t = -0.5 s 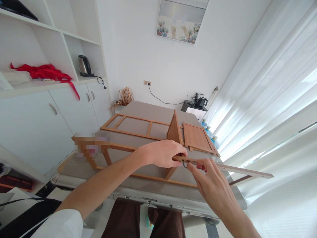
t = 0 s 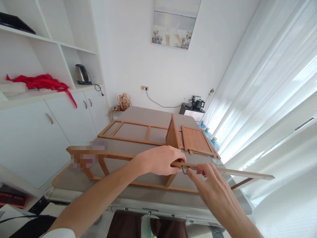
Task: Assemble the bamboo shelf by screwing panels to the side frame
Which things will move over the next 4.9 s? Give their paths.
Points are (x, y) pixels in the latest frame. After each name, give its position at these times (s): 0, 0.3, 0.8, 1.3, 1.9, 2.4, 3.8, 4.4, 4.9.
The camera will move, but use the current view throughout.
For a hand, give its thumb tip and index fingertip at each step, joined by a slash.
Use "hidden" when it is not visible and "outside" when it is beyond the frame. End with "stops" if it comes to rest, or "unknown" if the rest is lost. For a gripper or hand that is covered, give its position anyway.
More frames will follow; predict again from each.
small metal hex key: (185, 173) (185, 172) (183, 173) (180, 173) (185, 181) (186, 176) (185, 172) (183, 173) (182, 172)
right hand: (206, 182)/(190, 174) (208, 177)/(191, 174) (185, 180)/(181, 181) (177, 175)/(171, 181) (182, 187)/(177, 190) (196, 180)/(188, 178) (199, 177)/(190, 178) (183, 179)/(178, 178) (179, 176)/(173, 179)

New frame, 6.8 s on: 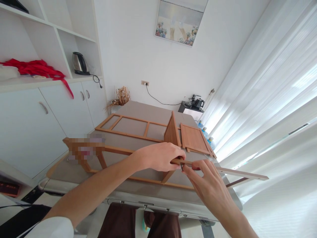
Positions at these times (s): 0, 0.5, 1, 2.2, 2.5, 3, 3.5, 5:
bamboo ladder-like side frame: (169, 171) (169, 171) (168, 171) (173, 173) (176, 175) (177, 176) (176, 176) (177, 172)
right hand: (194, 174)/(184, 170) (199, 174)/(184, 168) (194, 172)/(186, 173) (186, 174)/(185, 179) (186, 175)/(184, 179) (184, 175)/(180, 174) (184, 175)/(180, 176) (196, 175)/(186, 171)

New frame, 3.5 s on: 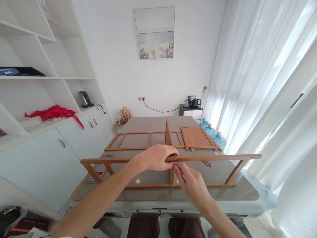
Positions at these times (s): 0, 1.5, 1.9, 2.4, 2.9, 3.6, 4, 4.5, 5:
right hand: (177, 168)/(176, 171) (186, 165)/(178, 164) (186, 164)/(181, 166) (185, 163)/(181, 167) (187, 163)/(179, 165) (185, 164)/(180, 168) (187, 163)/(181, 167) (185, 165)/(182, 170) (181, 168)/(181, 173)

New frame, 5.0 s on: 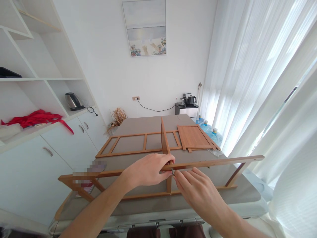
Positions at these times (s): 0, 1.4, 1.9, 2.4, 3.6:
left hand: (171, 171)/(170, 169) (174, 167)/(172, 164) (174, 165)/(172, 163) (175, 166)/(173, 163) (170, 170)/(175, 153)

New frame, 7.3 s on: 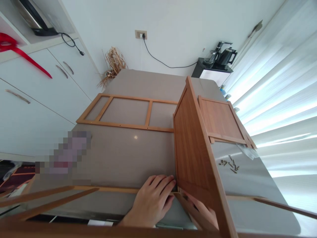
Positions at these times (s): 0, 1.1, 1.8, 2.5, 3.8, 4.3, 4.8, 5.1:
bamboo ladder-like side frame: (193, 215) (185, 184) (185, 183) (193, 209) (187, 207) (179, 192) (185, 182) (183, 183)
brass screw: hidden (184, 213) (180, 201) hidden hidden hidden hidden (192, 208)
left hand: (173, 194)/(177, 183) (176, 211)/(176, 202) (175, 209)/(175, 202) (179, 201)/(175, 191) (176, 194)/(174, 193) (178, 201)/(174, 193) (182, 210)/(174, 198) (184, 213)/(175, 199)

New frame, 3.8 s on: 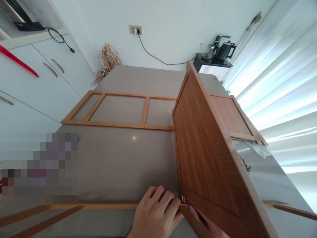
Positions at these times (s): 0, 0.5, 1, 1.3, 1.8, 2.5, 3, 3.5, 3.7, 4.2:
bamboo ladder-like side frame: (196, 223) (184, 204) (191, 191) (189, 192) (191, 195) (192, 196) (193, 197) (194, 197) stops
brass screw: hidden hidden hidden (202, 226) (185, 222) (185, 222) (185, 222) (185, 222) (185, 222) (187, 225)
left hand: (181, 206)/(178, 205) (184, 216)/(178, 205) (190, 228)/(179, 213) (192, 233)/(180, 214) (184, 227)/(187, 218) (183, 227)/(185, 216) (182, 227)/(186, 216) (186, 232)/(182, 215) stops

